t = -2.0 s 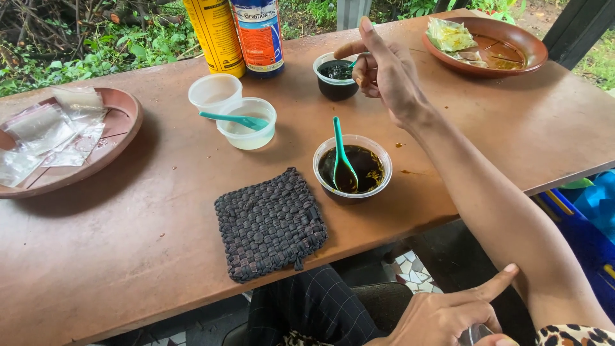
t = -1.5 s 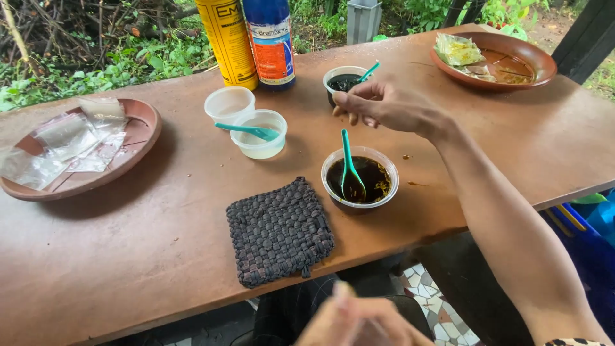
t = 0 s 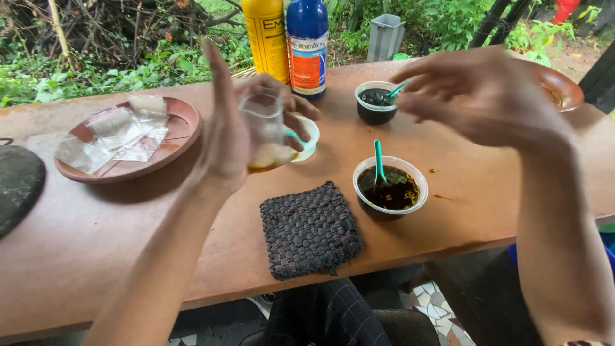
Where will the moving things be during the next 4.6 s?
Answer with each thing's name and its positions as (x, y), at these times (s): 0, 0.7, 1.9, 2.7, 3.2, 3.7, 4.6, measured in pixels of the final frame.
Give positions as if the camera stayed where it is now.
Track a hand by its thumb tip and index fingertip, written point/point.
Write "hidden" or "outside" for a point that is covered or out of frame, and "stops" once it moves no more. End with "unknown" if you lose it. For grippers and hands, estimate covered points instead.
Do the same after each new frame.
green plastic soup spoon: (380, 165) (378, 165) (386, 149) (385, 149) (381, 156) (378, 160) (374, 110)
small clear plastic bag: (266, 133) (295, 162) (304, 163) (306, 167) (309, 165) (308, 166) (323, 179)
left hand: (212, 59)/(289, 116) (260, 104)/(314, 141) (278, 108)/(326, 143) (276, 108)/(324, 157) (287, 110)/(323, 161) (273, 110)/(326, 160) (293, 123)/(349, 168)
right hand: (412, 111)/(402, 85) (376, 155)/(370, 156) (387, 109)/(390, 122) (383, 103)/(384, 120) (376, 114)/(377, 128) (372, 120)/(374, 134) (382, 72)/(386, 91)

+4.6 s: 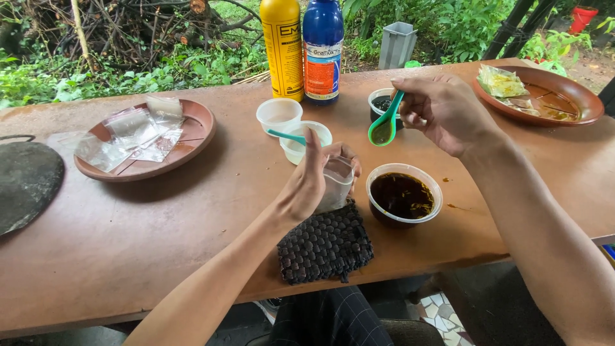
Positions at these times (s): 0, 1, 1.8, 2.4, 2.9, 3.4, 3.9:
green plastic soup spoon: (388, 118) (400, 116) (401, 154) (392, 163) (391, 161) (395, 152) (403, 141)
small clear plastic bag: (334, 185) (330, 182) (322, 178) (323, 179) (323, 178) (325, 180) (346, 182)
left hand: (307, 129)/(360, 175) (303, 128)/(351, 171) (299, 121)/(346, 163) (300, 123)/(345, 165) (300, 122)/(345, 165) (303, 123)/(348, 166) (344, 155)/(354, 182)
right hand: (397, 80)/(400, 98) (424, 64)/(418, 89) (398, 106)/(399, 123) (385, 120)/(386, 136) (382, 123)/(384, 138) (390, 118)/(389, 131) (400, 108)/(399, 120)

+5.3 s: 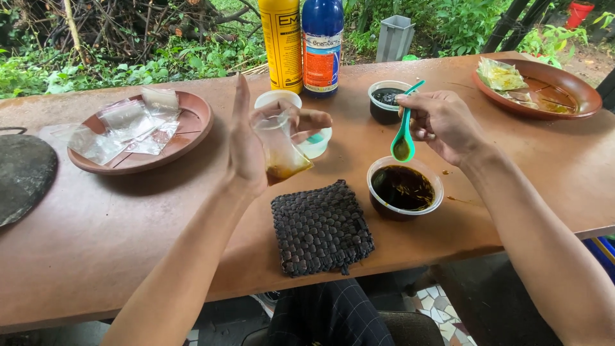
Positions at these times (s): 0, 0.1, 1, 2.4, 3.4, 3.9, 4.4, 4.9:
green plastic soup spoon: (404, 135) (404, 133) (401, 118) (358, 104) (395, 154) (391, 162) (392, 157) (395, 138)
small clear plastic bag: (280, 147) (286, 150) (326, 174) stops
left hand: (237, 77)/(298, 118) (245, 84)/(299, 126) (295, 113)/(352, 162) (303, 115)/(356, 162) (301, 111)/(349, 161) stops
right hand: (401, 99)/(399, 111) (402, 98)/(400, 110) (401, 78)/(402, 94) (382, 49)/(377, 74) (380, 114)/(383, 128) (372, 128)/(378, 137) (374, 120)/(379, 133) (380, 100)/(383, 115)

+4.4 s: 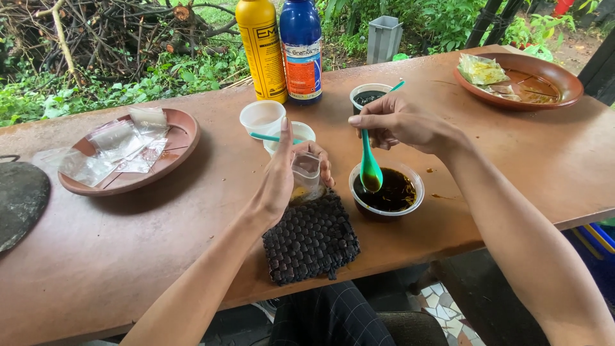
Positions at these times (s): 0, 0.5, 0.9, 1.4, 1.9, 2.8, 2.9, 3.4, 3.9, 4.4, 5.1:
green plastic soup spoon: (368, 161) (370, 141) (356, 122) (322, 134) (371, 119) (365, 168) stops
small clear plastic bag: (306, 179) (306, 179) (312, 180) (314, 184) (319, 179) (326, 174) (327, 173) (330, 170) (323, 171) (314, 173) (317, 178)
left hand: (283, 121)/(327, 167) (281, 122)/(328, 167) (287, 126)/(332, 171) (300, 125)/(334, 173) (313, 136)/(329, 174) (326, 166)/(312, 179) (296, 190)/(292, 200) (346, 185)/(324, 168) (323, 138)/(289, 144) (313, 140)/(316, 175) (307, 139)/(330, 174)
right hand: (353, 124)/(359, 137) (358, 104)/(362, 119) (355, 86)/(360, 101) (329, 88)/(336, 106) (382, 69)/(383, 90) (268, 314)/(235, 189) (239, 304)/(208, 181) (204, 291)/(178, 184) (232, 248)/(208, 123) (392, 18)/outside (380, 90)/(375, 99)

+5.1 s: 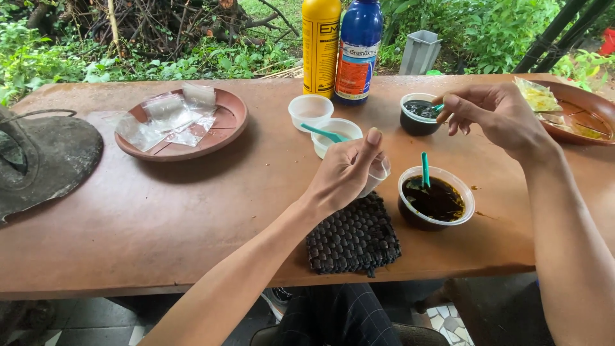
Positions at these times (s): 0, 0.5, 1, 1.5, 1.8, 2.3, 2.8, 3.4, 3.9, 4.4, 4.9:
green plastic soup spoon: (426, 174) (428, 176) (431, 169) (436, 169) (442, 162) (447, 148) (437, 159) (436, 156) (440, 133) (396, 131) (390, 138)
small clear plastic bag: (376, 176) (368, 175) (366, 177) (365, 176) (363, 175) (360, 174) (361, 174) (361, 176) (365, 177) (369, 182) (361, 179)
left hand: (377, 136)/(385, 175) (361, 124)/(385, 170) (359, 121)/(388, 169) (355, 118)/(386, 167) (346, 118)/(385, 167) (341, 120)/(379, 164) (344, 119)/(378, 167) (341, 119)/(383, 165) (344, 120)/(388, 171) (352, 119)/(388, 175) (350, 113)/(392, 169)
right hand: (445, 100)/(435, 108) (426, 159)/(410, 151) (416, 163)/(407, 159) (418, 165)/(415, 165) (427, 149)/(426, 151) (444, 118)/(445, 130) (429, 133)/(432, 145) (427, 124)/(427, 134) (439, 100)/(440, 113) (402, 97)/(403, 111) (389, 116)/(392, 124)

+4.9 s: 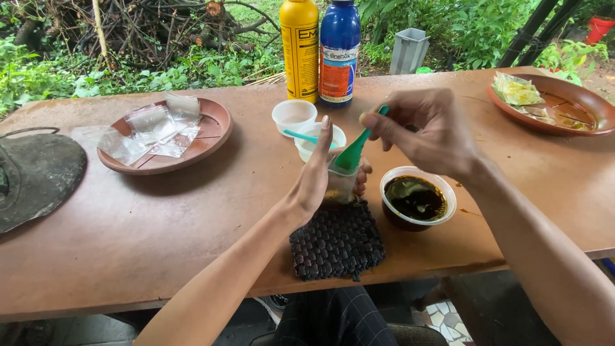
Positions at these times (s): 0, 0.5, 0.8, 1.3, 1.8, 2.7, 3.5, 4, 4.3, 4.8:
green plastic soup spoon: (358, 143) (404, 130) (412, 142) (407, 161) (403, 166) (408, 155) (394, 123) (365, 131) (357, 146) (411, 137)
left hand: (325, 118)/(372, 171) (322, 122)/(368, 169) (322, 121)/(364, 171) (321, 121)/(358, 170) (325, 122)/(360, 170) (323, 123)/(362, 171) (318, 125)/(363, 172) (326, 122)/(366, 176) (316, 121)/(366, 170) (312, 122)/(365, 168)
right hand: (364, 119)/(368, 127) (410, 94)/(414, 109) (416, 108)/(419, 120) (403, 129)/(406, 139) (398, 137)/(401, 145) (401, 123)/(401, 135) (400, 90)/(402, 104) (371, 95)/(377, 111) (358, 120)/(364, 130) (412, 93)/(416, 111)

